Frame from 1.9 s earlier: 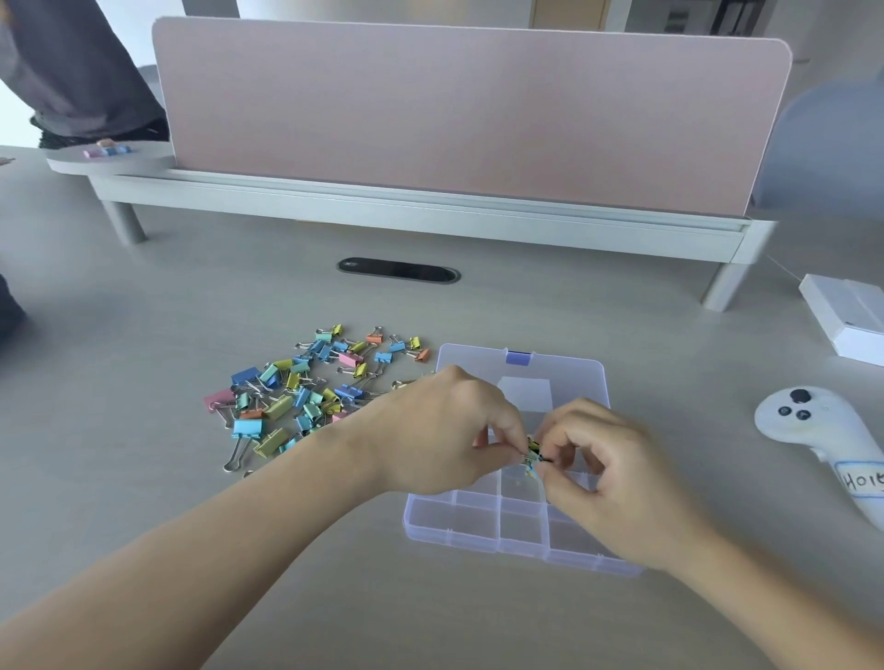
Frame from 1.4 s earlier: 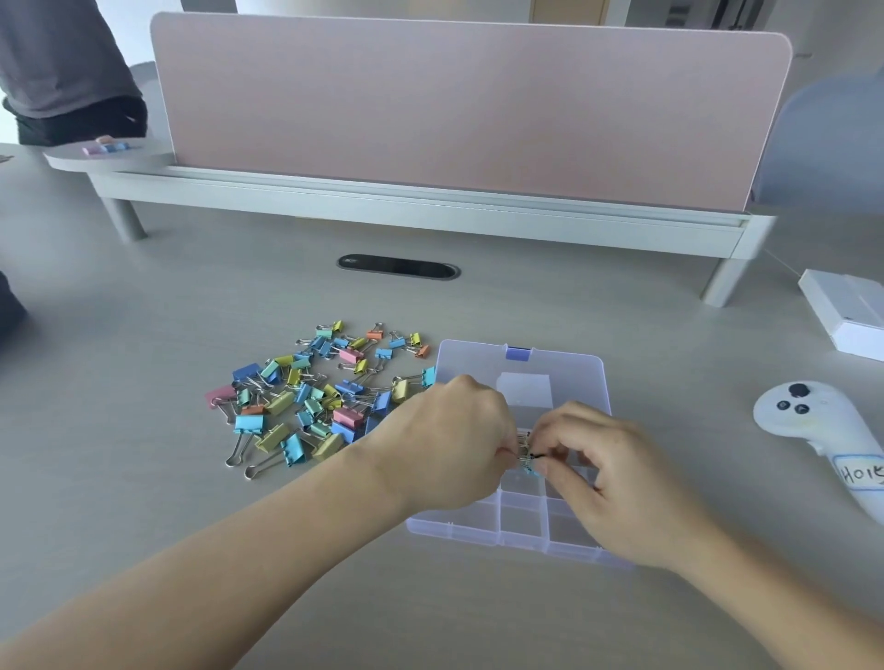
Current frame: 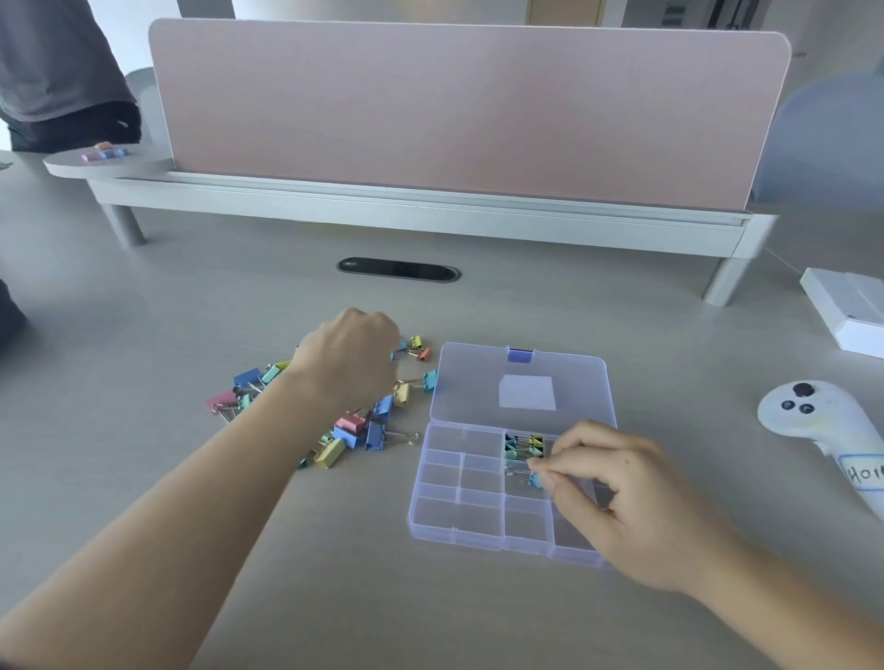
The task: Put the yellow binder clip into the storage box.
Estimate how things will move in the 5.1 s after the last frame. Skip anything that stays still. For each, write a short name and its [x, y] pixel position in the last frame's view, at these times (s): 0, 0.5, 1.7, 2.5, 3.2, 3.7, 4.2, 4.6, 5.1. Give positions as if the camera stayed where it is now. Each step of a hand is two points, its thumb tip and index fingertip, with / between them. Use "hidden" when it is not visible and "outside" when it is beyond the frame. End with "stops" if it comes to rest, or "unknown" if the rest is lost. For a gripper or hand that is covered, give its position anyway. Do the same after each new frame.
light blue binder clip: hidden hidden [507, 460] hidden hidden [513, 478] stops
left hand: [380, 358]/[394, 352] [379, 362]/[398, 355] [500, 442]/[500, 444] [512, 444]/[525, 452] [520, 451]/[532, 427] [495, 419]/[517, 422] [359, 369]/[355, 363] [348, 377]/[373, 380] [337, 371]/[356, 381]
right hand: [545, 473]/[523, 480] [546, 476]/[523, 477] [559, 474]/[526, 476] [560, 475]/[527, 483] [550, 489]/[530, 499] stops

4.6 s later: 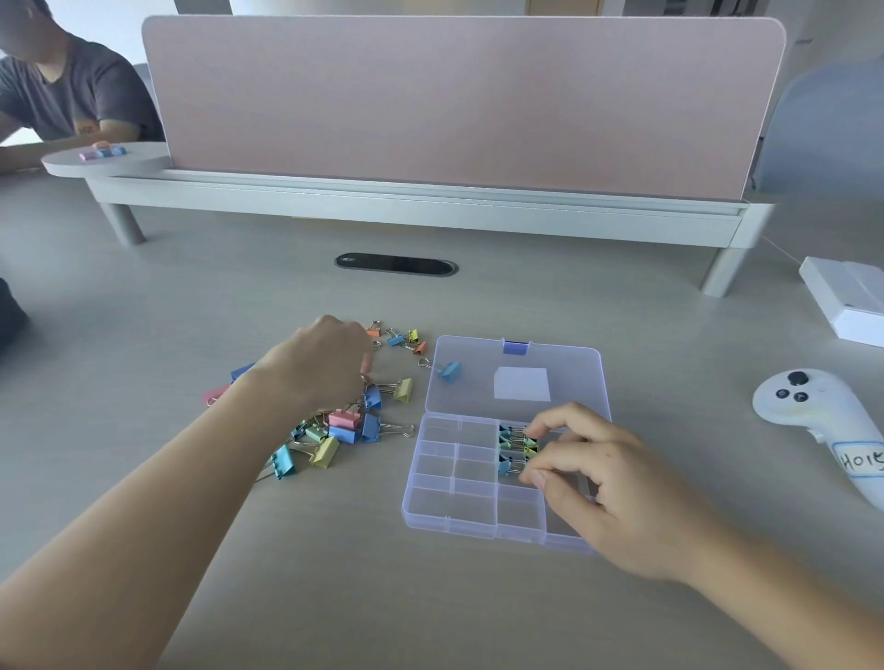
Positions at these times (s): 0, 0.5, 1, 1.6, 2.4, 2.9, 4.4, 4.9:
clear plastic storage box: [508, 442] [508, 442] [508, 442] [508, 442] [508, 442] [508, 442] [517, 448] [524, 453]
yellow binder clip: [361, 373] [366, 374] hidden hidden hidden [487, 444] [565, 426] [587, 417]
left hand: [344, 371]/[369, 373] [333, 365]/[352, 374] [355, 372]/[376, 372] [354, 367]/[383, 368] [476, 395]/[510, 377] [488, 411]/[525, 404] [519, 468]/[523, 436] [499, 421]/[516, 429]
right hand: [536, 470]/[523, 493] [536, 473]/[522, 494] [536, 472]/[523, 493] [538, 471]/[522, 491] [535, 473]/[523, 494] [535, 471]/[522, 490] [559, 430]/[568, 432] [580, 417]/[588, 421]

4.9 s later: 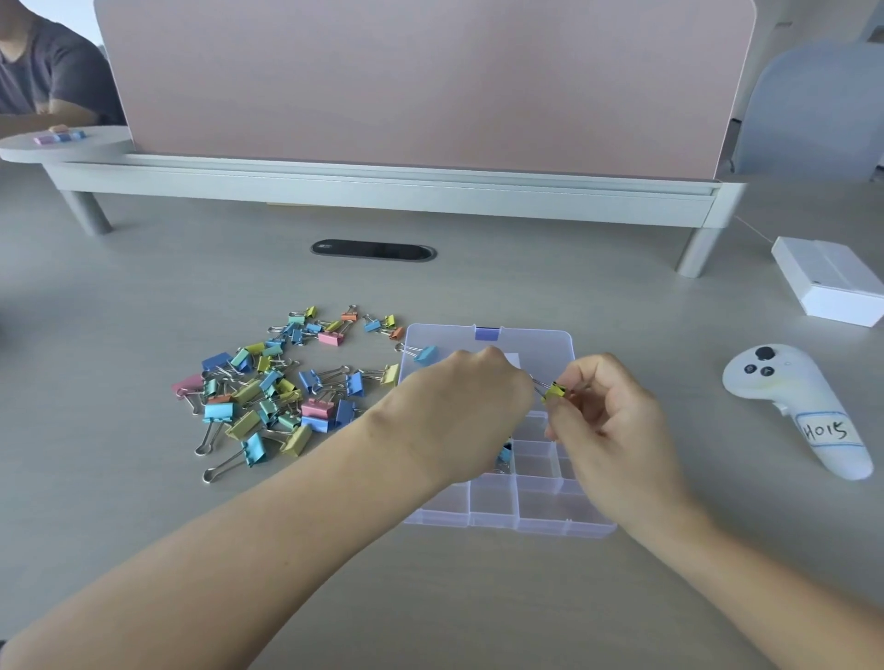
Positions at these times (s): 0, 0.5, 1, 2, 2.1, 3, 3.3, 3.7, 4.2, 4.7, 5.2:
yellow binder clip: [554, 394] [553, 394] [552, 396] [550, 395] [549, 397] [546, 400] [545, 400] [543, 400] [543, 402] [528, 419] [512, 428]
left hand: [471, 402]/[485, 408] [482, 429]/[489, 422] [491, 433]/[511, 454] [489, 430]/[504, 428] [485, 419]/[502, 423] [482, 464]/[470, 475] [487, 447]/[482, 465] [487, 433]/[479, 430] [484, 433]/[478, 439] [483, 431]/[473, 411] [475, 423]/[473, 418]
right hand: [551, 396]/[559, 399] [550, 398]/[560, 402] [552, 404]/[558, 404] [547, 401]/[558, 406] [550, 402]/[558, 404] [549, 405]/[554, 407] [548, 409]/[550, 408] [547, 408]/[552, 409] [544, 408]/[550, 410] [531, 426]/[541, 418] [514, 437]/[522, 423]

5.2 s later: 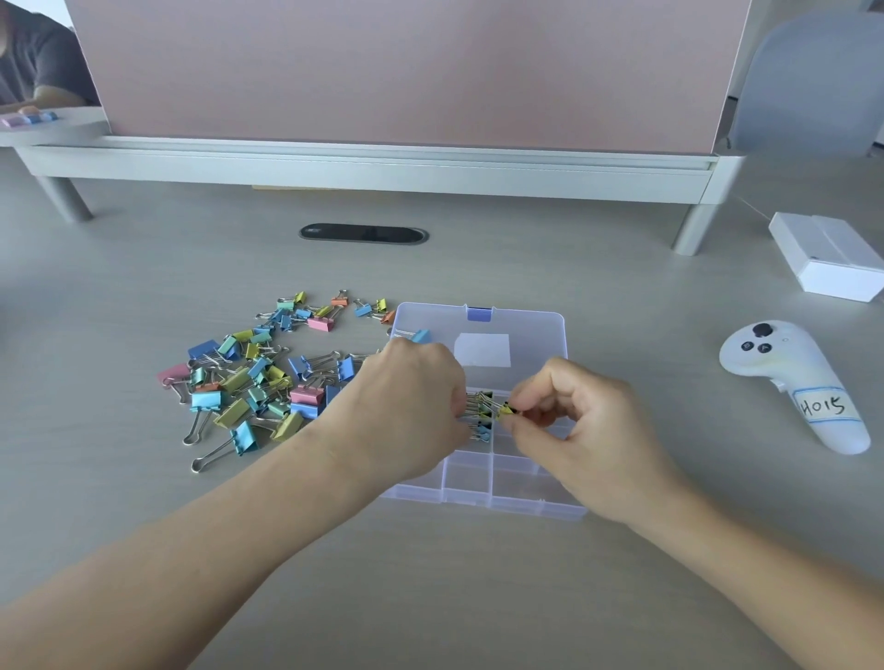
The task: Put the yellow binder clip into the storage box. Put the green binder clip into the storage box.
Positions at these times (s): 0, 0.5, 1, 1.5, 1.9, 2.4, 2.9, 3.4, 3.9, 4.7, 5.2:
clear plastic storage box: [481, 407] [477, 407] [449, 394] stops
yellow binder clip: [506, 410] [490, 432] [485, 439] [484, 444] [483, 447] [466, 433] stops
left hand: [468, 406]/[466, 401] [451, 402]/[436, 424] [457, 415]/[418, 430] [446, 383]/[441, 402] [450, 385]/[440, 401] [301, 301]/[315, 292] [286, 323]/[301, 303] [252, 319]/[266, 324] [239, 371]/[263, 336] [274, 379]/[282, 373] [338, 352]/[366, 338]
right hand: [507, 419]/[515, 405] [495, 437]/[505, 441] [502, 438]/[504, 448] [499, 436]/[486, 444] [517, 451]/[463, 445] [513, 447]/[474, 450] [513, 444]/[471, 452] [509, 443]/[470, 449] [499, 443]/[462, 446] [474, 420]/[442, 426] [474, 410]/[438, 419]

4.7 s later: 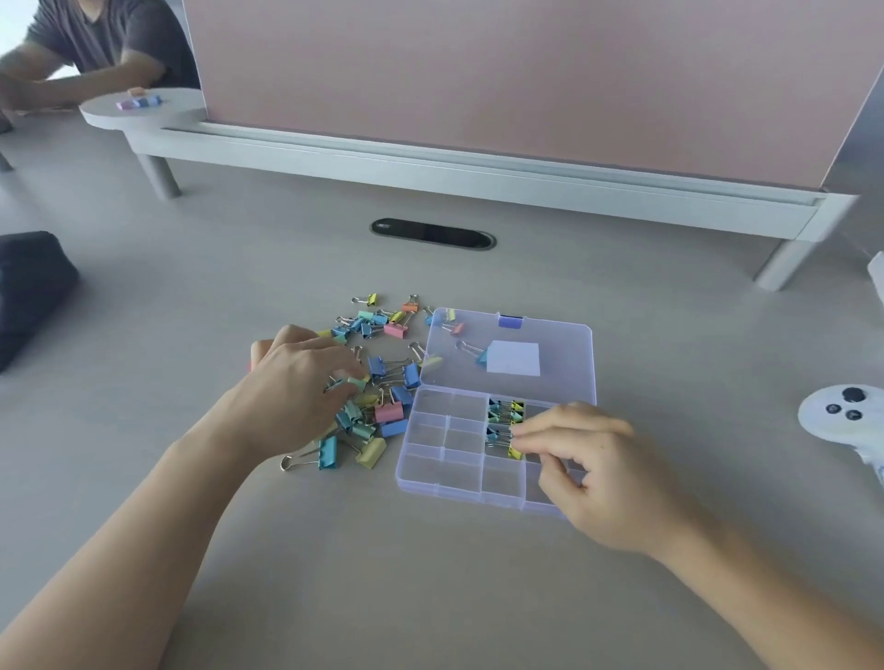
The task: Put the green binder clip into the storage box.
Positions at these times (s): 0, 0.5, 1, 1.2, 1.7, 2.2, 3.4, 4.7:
green binder clip: hidden [436, 374] hidden hidden hidden [492, 458] stops
left hand: [354, 384]/[362, 379] [425, 376]/[451, 365] [491, 440]/[513, 447] [475, 432]/[484, 448] [491, 408]/[511, 413] [472, 439]/[485, 447] [428, 421]/[458, 384] [342, 421]/[355, 406]
right hand: [545, 454]/[510, 453] [546, 445]/[509, 447] [544, 448]/[506, 444] [547, 448]/[505, 430] [537, 452]/[505, 452] [493, 476]/[495, 469] [496, 482]/[499, 483] [525, 472]/[515, 473]

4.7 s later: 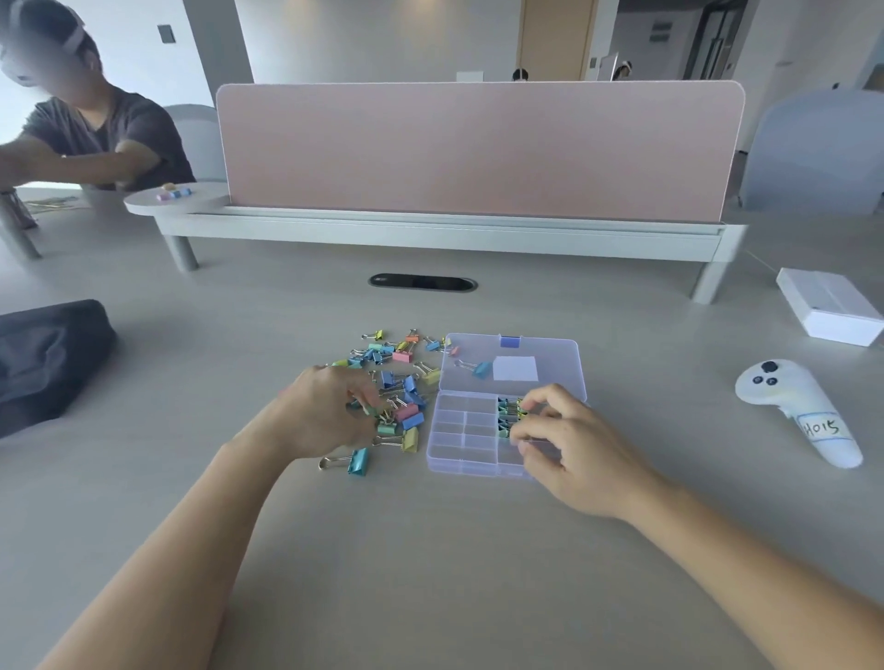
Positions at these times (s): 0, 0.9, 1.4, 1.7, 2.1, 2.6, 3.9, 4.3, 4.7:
green binder clip: hidden [506, 429] [524, 429] [519, 430] [526, 437] [523, 445] stops
left hand: [368, 425]/[379, 410] [498, 436]/[509, 413] [515, 431]/[506, 424] [512, 424]/[509, 429] [492, 426]/[507, 420] [493, 432]/[518, 431] [471, 439]/[521, 428] [470, 439]/[520, 425] [472, 440]/[524, 432]
right hand: [524, 443]/[516, 453] [524, 446]/[514, 448] [526, 440]/[525, 428] [527, 432]/[523, 430] [540, 434]/[529, 438] [539, 438]/[523, 441] [521, 425]/[527, 436] [533, 424]/[525, 428] [525, 425]/[518, 433]

